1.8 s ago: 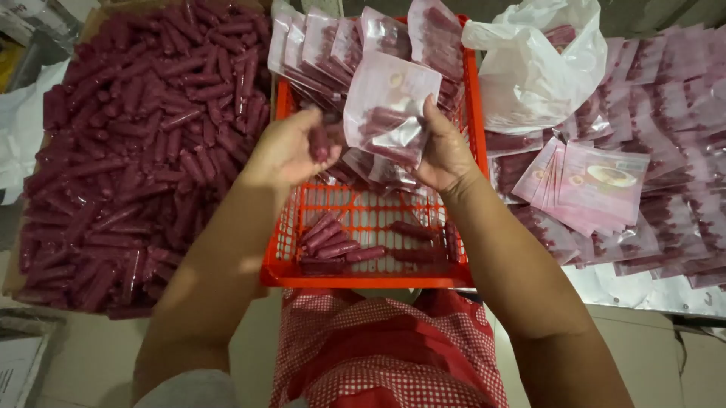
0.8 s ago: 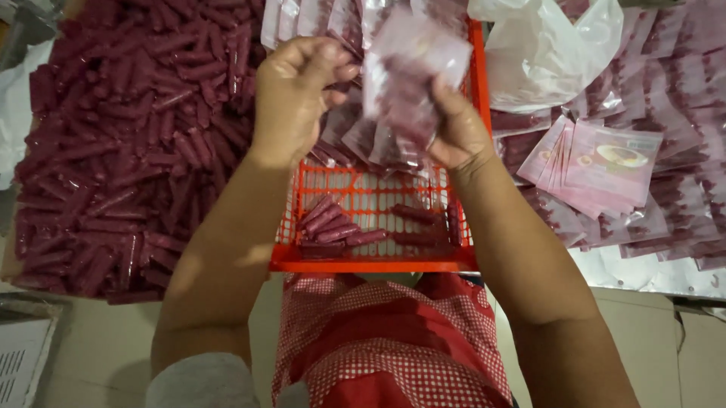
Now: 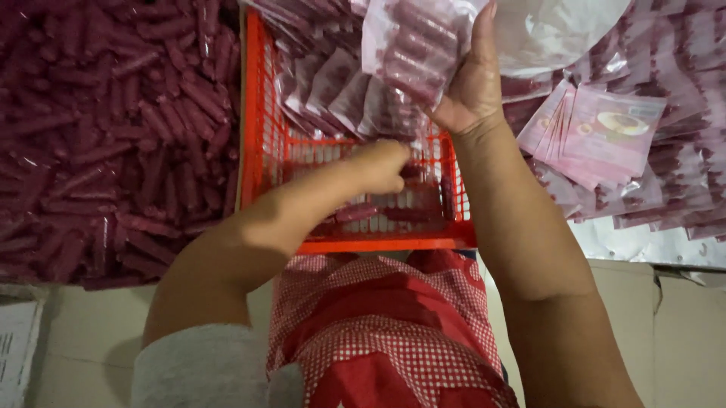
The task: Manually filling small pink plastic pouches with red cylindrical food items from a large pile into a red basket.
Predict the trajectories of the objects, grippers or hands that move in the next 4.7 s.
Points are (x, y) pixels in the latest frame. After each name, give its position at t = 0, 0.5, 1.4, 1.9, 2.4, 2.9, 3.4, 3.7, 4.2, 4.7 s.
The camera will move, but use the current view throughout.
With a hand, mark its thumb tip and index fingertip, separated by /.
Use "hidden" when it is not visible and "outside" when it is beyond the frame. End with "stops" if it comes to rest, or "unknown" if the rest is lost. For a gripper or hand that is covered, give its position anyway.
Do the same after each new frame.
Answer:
pink plastic pouch: (417, 48) (404, 34) (431, 19) (458, 7) (454, 8) (425, 25) (407, 67) (415, 104) stops
pink plastic pouch: (615, 130) (615, 130) (615, 130) (615, 130) (615, 130) (615, 130) (615, 130) (615, 130) (605, 119) (455, 68)
red sausage: (413, 172) outside hidden hidden hidden hidden hidden hidden hidden hidden
left hand: (397, 185)/(400, 172) (289, 12)/outside (344, 108)/(352, 118) (346, 144)/(359, 121) (256, 129)/(258, 111) (414, 29)/outside (387, 34)/(378, 46) (392, 64)/(394, 48) (376, 53)/(380, 45) (433, 79)/(433, 43)
right hand: (493, 8)/(407, 7) (477, 4)/(404, 3) (477, 2)/outside outside outside (458, 3)/(426, 6) outside (589, 128)/(591, 102) (632, 125)/(618, 146) (486, 39)/(490, 52)

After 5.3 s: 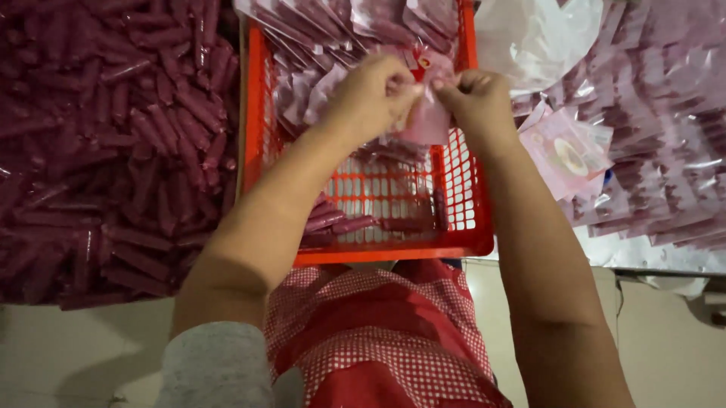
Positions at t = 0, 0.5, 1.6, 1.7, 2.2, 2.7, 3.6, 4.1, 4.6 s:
pink plastic pouch: (422, 100) (401, 104) (402, 123) (401, 122) (404, 126) (395, 128) (395, 150) (393, 143) (399, 142)
bunch of red sausages: (327, 215) (327, 215) (346, 180) (352, 176) (358, 179) (377, 160) (373, 151) (381, 131) (381, 144)
left hand: (418, 92)/(408, 97) (384, 87)/(381, 92) (332, 193)/(338, 162) (341, 195)/(352, 168) (345, 197)/(356, 173) (391, 162)/(389, 141) (388, 159)/(374, 132) (386, 135)/(377, 108) (367, 140)/(376, 144)
right hand: (434, 83)/(440, 101) (432, 85)/(434, 70) (415, 96)/(410, 92) (416, 98)/(409, 92) (421, 101)/(412, 88) (394, 128)/(376, 106) (382, 126)/(372, 117) (391, 117)/(380, 109) (421, 84)/(405, 68)

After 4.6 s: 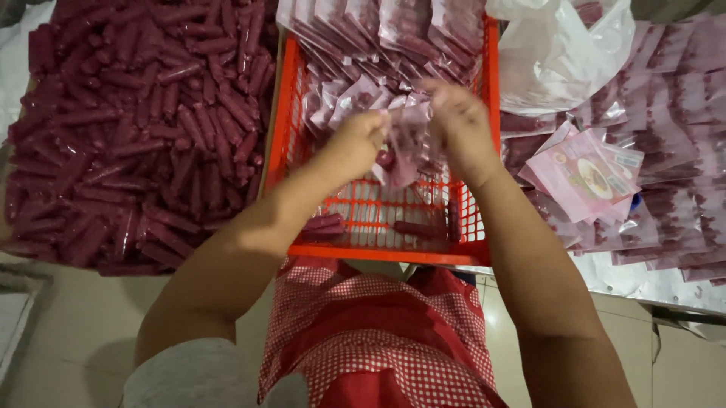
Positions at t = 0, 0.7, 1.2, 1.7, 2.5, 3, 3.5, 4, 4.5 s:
pink plastic pouch: (406, 145) (401, 94) (394, 102) (400, 99) (415, 94) (421, 100) (430, 92) (417, 103) (422, 99)
bunch of red sausages: (391, 147) (369, 85) (357, 85) (385, 92) (384, 87) (394, 103) (414, 106) stops
left hand: (381, 145)/(389, 149) (378, 121)/(410, 38) (374, 122)/(389, 79) (370, 115)/(385, 78) (353, 96)/(366, 62) (379, 90)/(359, 55) (386, 126)/(387, 99) (387, 122)/(394, 115) (415, 75)/(399, 64)
right hand: (435, 93)/(422, 78) (407, 92)/(408, 95) (391, 130)/(398, 87) (414, 106)/(404, 101) (424, 96)/(425, 90) (454, 72)/(414, 68) (427, 98)/(428, 87) (452, 83)/(410, 79) (453, 82)/(411, 73)

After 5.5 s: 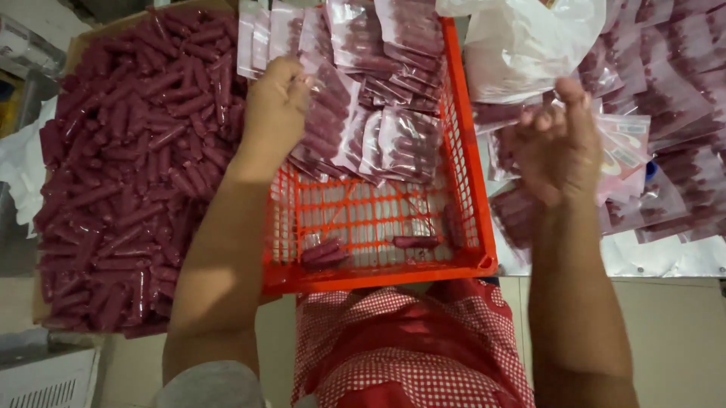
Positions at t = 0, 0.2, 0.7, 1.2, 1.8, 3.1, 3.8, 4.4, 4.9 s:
pink plastic pouch: (327, 113) (308, 114) (291, 130) (301, 119) (277, 129) (286, 133) stops
pink plastic pouch: (613, 153) (613, 153) (613, 153) (590, 135) (474, 145) (474, 122) (331, 151) (325, 131) (344, 124)
bunch of red sausages: (324, 117) (307, 117) hidden hidden hidden hidden hidden hidden hidden
left hand: (302, 83)/(310, 86) (294, 88)/(296, 97) (272, 100)/(270, 99) (298, 118)/(287, 110) (317, 146)/(318, 136) (370, 168)/(373, 178) (354, 158)/(355, 161) (321, 249)/(346, 230) (338, 242)/(363, 221)
right hand: (574, 94)/(562, 91) (591, 152)/(595, 136) (619, 169)/(619, 155) (549, 175)/(554, 164) (600, 107)/(600, 89) (592, 82)/(620, 111) (404, 112)/(402, 103) (403, 116)/(399, 120) (408, 101)/(431, 119)

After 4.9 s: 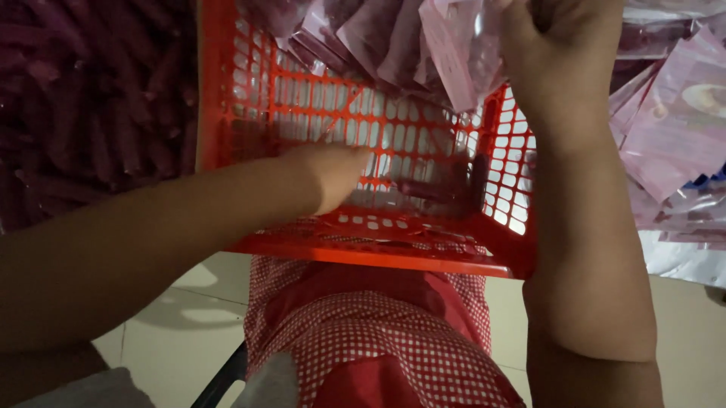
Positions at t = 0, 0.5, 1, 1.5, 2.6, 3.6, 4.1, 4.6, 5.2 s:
pink plastic pouch: (463, 48) (480, 42) (475, 37) (464, 15) (487, 45) (499, 34) (483, 54) outside outside
bunch of red sausages: hidden hidden hidden (416, 155) outside (478, 19) (469, 30) (457, 46) outside
red sausage: (424, 190) (456, 197) hidden hidden hidden hidden hidden hidden hidden
left hand: (328, 189)/(365, 159) (464, 211)/(461, 182) (483, 172)/(490, 151) (443, 160)/(463, 126) outside (484, 54)/(495, 19) (490, 33)/(505, 11) outside outside
right hand: outside/(539, 34) outside/(561, 21) outside (514, 2)/outside outside outside outside (505, 63)/outside outside

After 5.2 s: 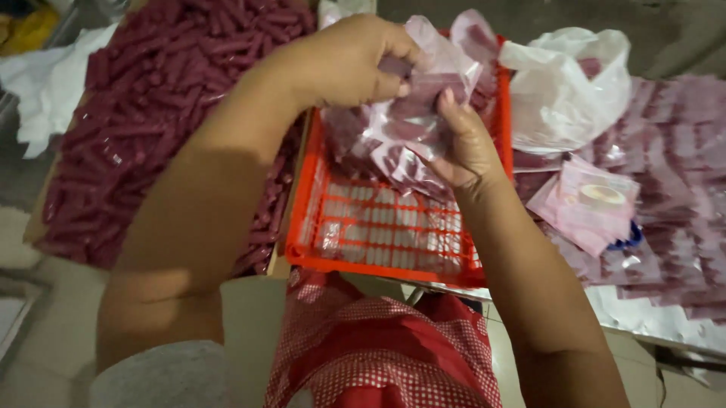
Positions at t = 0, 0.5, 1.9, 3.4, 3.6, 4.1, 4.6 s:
pink plastic pouch: (425, 96) (438, 99) (421, 121) (447, 98) (450, 103) (448, 105) (425, 93)
bunch of red sausages: (422, 96) (437, 104) hidden hidden hidden hidden hidden
red sausage: hidden (277, 167) (396, 101) hidden hidden hidden hidden
left hand: (400, 89)/(426, 68) (281, 190)/(280, 173) (412, 116)/(413, 113) (428, 87)/(412, 58) (416, 94)/(414, 65) (448, 76)/(411, 63) (415, 70)/(418, 79)
right hand: (440, 96)/(424, 92) (442, 105)/(433, 106) (428, 106)/(414, 98) (437, 118)/(445, 84) (445, 110)/(445, 92) (475, 90)/(440, 86) (553, 81)/(520, 90)

